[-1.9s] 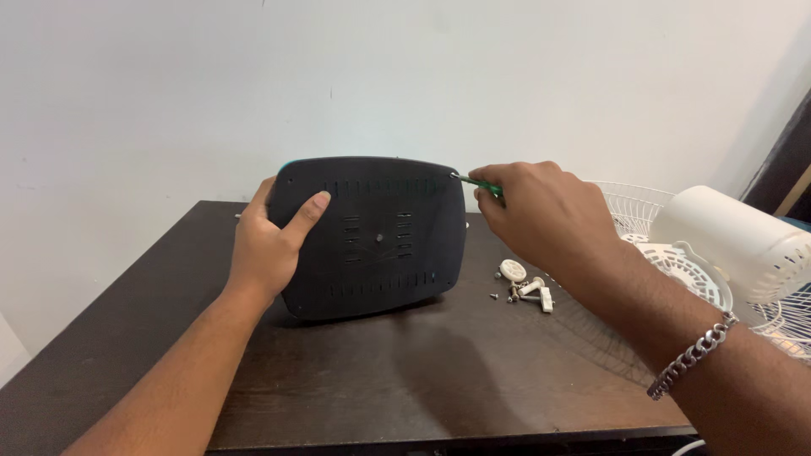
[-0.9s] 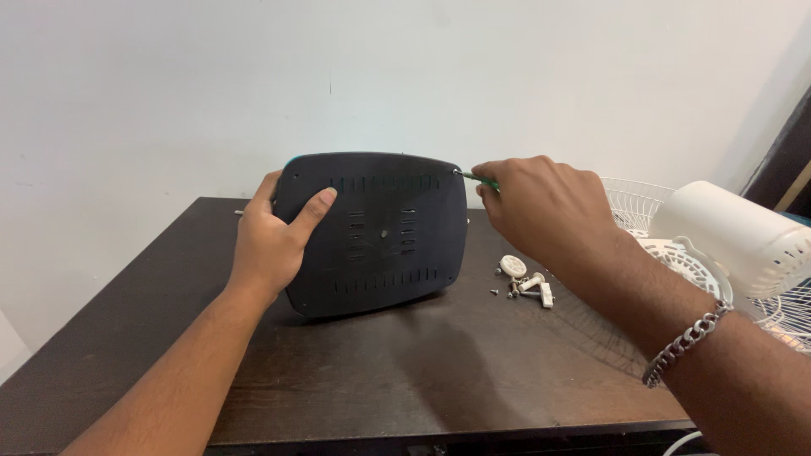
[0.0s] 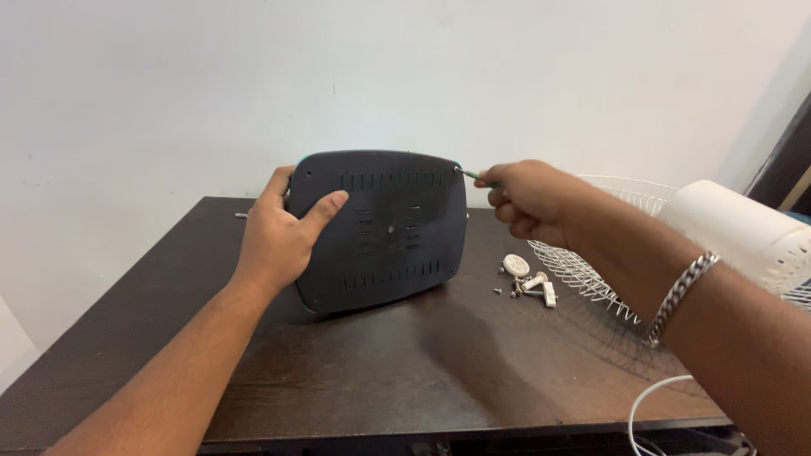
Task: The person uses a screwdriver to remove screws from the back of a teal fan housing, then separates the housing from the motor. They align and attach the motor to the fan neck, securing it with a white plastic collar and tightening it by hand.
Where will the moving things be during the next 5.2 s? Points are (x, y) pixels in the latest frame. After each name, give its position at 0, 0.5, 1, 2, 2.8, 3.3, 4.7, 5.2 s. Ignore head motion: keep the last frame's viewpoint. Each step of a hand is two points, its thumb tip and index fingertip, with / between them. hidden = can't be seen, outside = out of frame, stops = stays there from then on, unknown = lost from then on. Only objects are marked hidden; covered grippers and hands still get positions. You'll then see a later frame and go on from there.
teal fan base with black bottom plate: (384, 231) (390, 233) (392, 231) (380, 232) (389, 231) (383, 243) (433, 225) (380, 239)
green screwdriver: (482, 179) (479, 179) (478, 177) (502, 291) (475, 249) (392, 163) (360, 159) (392, 158)
small silver screw: (457, 168) (469, 175) (467, 172) (458, 170) (470, 173) (478, 183) (474, 174) (481, 176)
small silver screw: (497, 291) (497, 291) (497, 291) hidden hidden hidden hidden (338, 177)
left hand: (342, 197)/(321, 182) (349, 205)/(326, 184) (355, 200)/(331, 179) (325, 212)/(320, 215) (307, 192)/(303, 167) (322, 183)/(323, 159) (325, 202)/(321, 162) (338, 194)/(322, 157)
right hand: (489, 176)/(477, 189) (496, 181)/(508, 208) (487, 176)/(481, 181) (500, 304)/(489, 292) (465, 272)/(466, 278) (357, 181)/(354, 188) (331, 178)/(343, 189) (367, 164)/(374, 183)

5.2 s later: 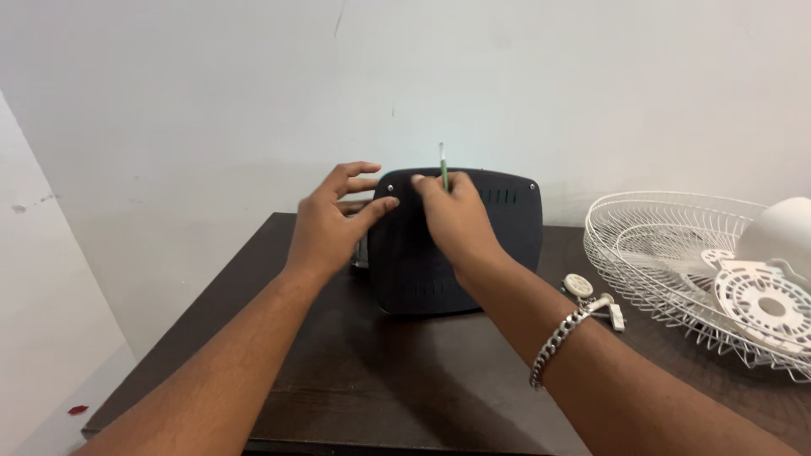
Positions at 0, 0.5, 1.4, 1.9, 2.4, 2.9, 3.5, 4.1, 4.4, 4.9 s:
teal fan base with black bottom plate: (431, 247) (443, 241) (442, 241) (431, 244) (431, 246) (427, 248) (415, 260) (418, 258) stops
green screwdriver: (444, 170) (431, 195) (449, 193) (425, 196) (422, 194) (414, 189) (388, 192) hidden hidden hidden
left hand: (392, 205)/(377, 169) (389, 192)/(384, 190) (389, 190)/(390, 177) (388, 196)/(382, 175) (385, 193)/(384, 174) (382, 193)/(383, 178) (382, 192)/(383, 183) (388, 193)/(381, 174) (388, 193)/(389, 177) (387, 195)/(385, 182)
right hand: (419, 175)/(425, 193) (434, 207)/(440, 185) (435, 198)/(444, 185) (419, 209)/(421, 187) (415, 204)/(419, 185) (401, 199)/(406, 181) (386, 206)/(369, 158) (378, 213)/(361, 194) (403, 205)/(372, 165) (400, 211)/(385, 198)

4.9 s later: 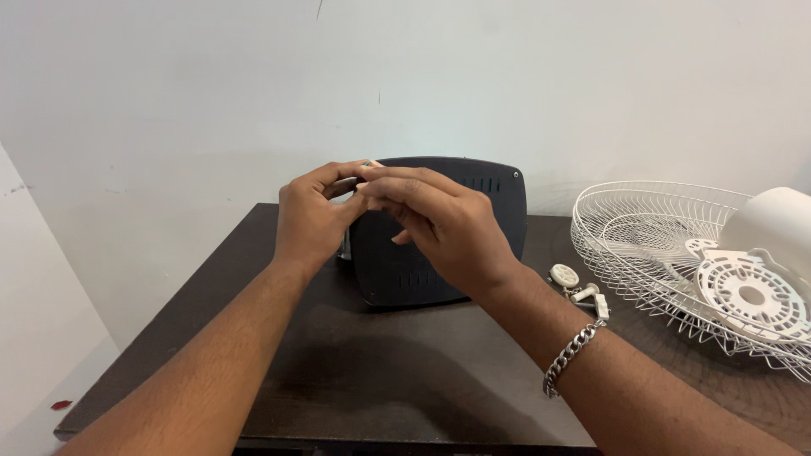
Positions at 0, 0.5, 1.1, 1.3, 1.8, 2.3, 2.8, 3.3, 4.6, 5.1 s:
teal fan base with black bottom plate: (408, 250) (419, 237) (409, 243) (419, 243) (418, 242) (410, 248) (409, 243) (411, 243) (425, 248) (435, 249)
green screwdriver: hidden (384, 181) (383, 176) hidden hidden hidden hidden hidden (412, 186) (406, 184)
small silver screw: hidden (365, 175) (369, 178) hidden hidden hidden hidden hidden (395, 179) (393, 176)
left hand: (374, 186)/(372, 173) (364, 181)/(362, 168) (371, 183)/(361, 158) (371, 183)/(362, 161) (367, 184)/(361, 165) (369, 183)/(362, 166) (375, 184)/(367, 166) (366, 185)/(361, 163) (418, 236)/(386, 172) (416, 234)/(385, 171)
right hand: (386, 202)/(369, 189) (396, 203)/(380, 162) (394, 193)/(381, 144) (387, 198)/(373, 174) (385, 200)/(367, 177) (379, 203)/(357, 170) (385, 201)/(362, 161) (375, 201)/(366, 192) (426, 193)/(418, 183) (412, 188)/(408, 192)

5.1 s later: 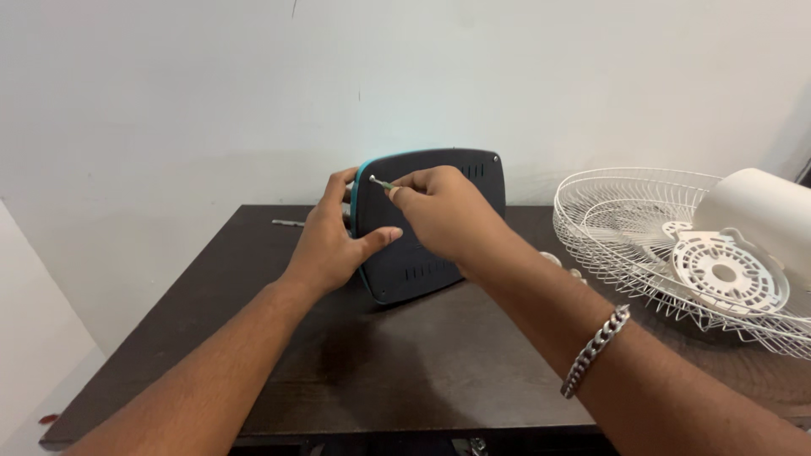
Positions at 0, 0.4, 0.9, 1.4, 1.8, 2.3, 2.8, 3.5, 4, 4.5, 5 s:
teal fan base with black bottom plate: (418, 248) (446, 213) (409, 216) (402, 221) (401, 222) (403, 223) (412, 221) (409, 220) (397, 205) (406, 178) (409, 175)
green screwdriver: (385, 185) (404, 207) (566, 222) (547, 277) (544, 283) (537, 293) (522, 293) (511, 286) (514, 286) (478, 247) (430, 243)
small silver screw: (495, 158) (504, 164) (481, 154) (473, 157) (473, 160) (473, 161) (483, 164) (479, 162) (461, 139) (443, 94) (436, 89)
small silver screw: (373, 177) (368, 176) (338, 166) (329, 173) (330, 172) (331, 173) (345, 167) (341, 166) (319, 160) (318, 158) (320, 168)
left hand: (398, 234)/(365, 173) (390, 228)/(358, 158) (353, 210)/(325, 170) (340, 217)/(316, 180) (336, 215)/(316, 180) (337, 214)/(318, 180) (372, 237)/(325, 198) (360, 231)/(342, 232) (345, 220)/(340, 227) (354, 223)/(364, 212) (361, 226)/(382, 222)
right hand: (391, 189)/(389, 192) (411, 229)/(400, 237) (559, 238)/(554, 234) (540, 294)/(535, 285) (539, 300)/(542, 297) (528, 307)/(529, 304) (518, 311)/(516, 304) (507, 304)/(511, 306) (498, 300)/(507, 305) (447, 261)/(447, 264) (409, 260)/(400, 260)

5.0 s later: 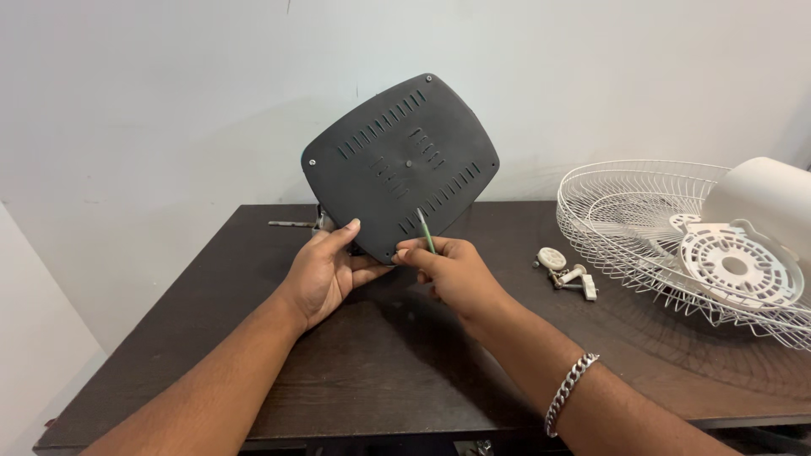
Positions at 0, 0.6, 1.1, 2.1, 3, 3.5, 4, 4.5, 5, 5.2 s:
teal fan base with black bottom plate: (403, 167) (410, 171) (409, 170) (381, 156) (383, 160) stops
green screwdriver: (427, 236) (416, 240) (421, 243) (476, 244) (462, 213) (456, 217) (450, 214) (426, 238) stops
small silver screw: (428, 77) (440, 85) (441, 85) (357, 66) (355, 72) (359, 69) (360, 68) (366, 68) stops
small silver screw: (312, 162) (321, 162) (320, 159) (302, 204) (306, 207) stops
left hand: (356, 220)/(378, 216) (359, 221)/(381, 221) (357, 222)/(375, 214) (397, 226)/(409, 224) (412, 237)/(418, 233) (413, 238)/(422, 234) (404, 233)/(420, 235) stops
right hand: (406, 254)/(397, 254) (396, 257)/(389, 261) (394, 258)/(409, 268) (462, 251)/(463, 235) (455, 217)/(459, 206) (446, 227)/(449, 215) (445, 227)/(449, 177) (430, 236)/(407, 208) (425, 232)/(408, 198) (434, 234)/(407, 200)

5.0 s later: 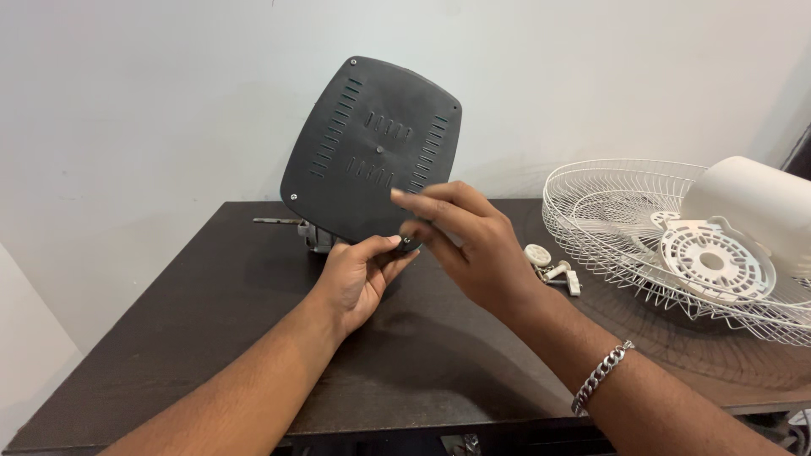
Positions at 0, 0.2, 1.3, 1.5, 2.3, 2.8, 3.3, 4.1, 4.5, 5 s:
teal fan base with black bottom plate: (375, 152) (374, 153) (381, 153) (381, 152) (394, 159) (414, 181) (421, 184) (463, 201) (442, 191) (438, 200)
green screwdriver: (412, 234) (411, 232) (417, 222) (420, 220) (454, 242) (429, 267) (439, 271) (436, 284) (430, 279) (431, 279)
small silver screw: (354, 61) (353, 60) (364, 60) (365, 60) (390, 67) (435, 94) (448, 99) (536, 121) (491, 108) (476, 127)
small silver screw: (294, 196) (293, 195) (297, 190) (297, 190) (314, 185) (350, 182) (358, 178) (395, 194) (378, 175) (395, 167)
small silver screw: (407, 239) (406, 238) (407, 241) (407, 241) (412, 248) (415, 265) (417, 267) (416, 269) (416, 271) hidden
gray metal fan motor: (316, 236) (316, 236) (316, 236) (316, 236) (316, 236) (316, 236) (316, 236) (321, 218) stops
left hand: (391, 236)/(403, 236) (390, 235)/(404, 237) (393, 235)/(404, 232) (393, 234)/(405, 233) (402, 245)/(398, 219) (408, 259)/(389, 224) (412, 261)/(388, 224) (417, 273)/(400, 230) (412, 261)/(393, 226) (420, 258)/(398, 230)
right hand: (411, 227)/(395, 192) (420, 228)/(393, 193) (429, 214)/(406, 189) (435, 208)/(417, 181) (453, 249)/(462, 242) (441, 277)/(456, 279) (452, 280)/(451, 290) (451, 283)/(439, 300) (426, 276)/(417, 290) (429, 279)/(424, 299)

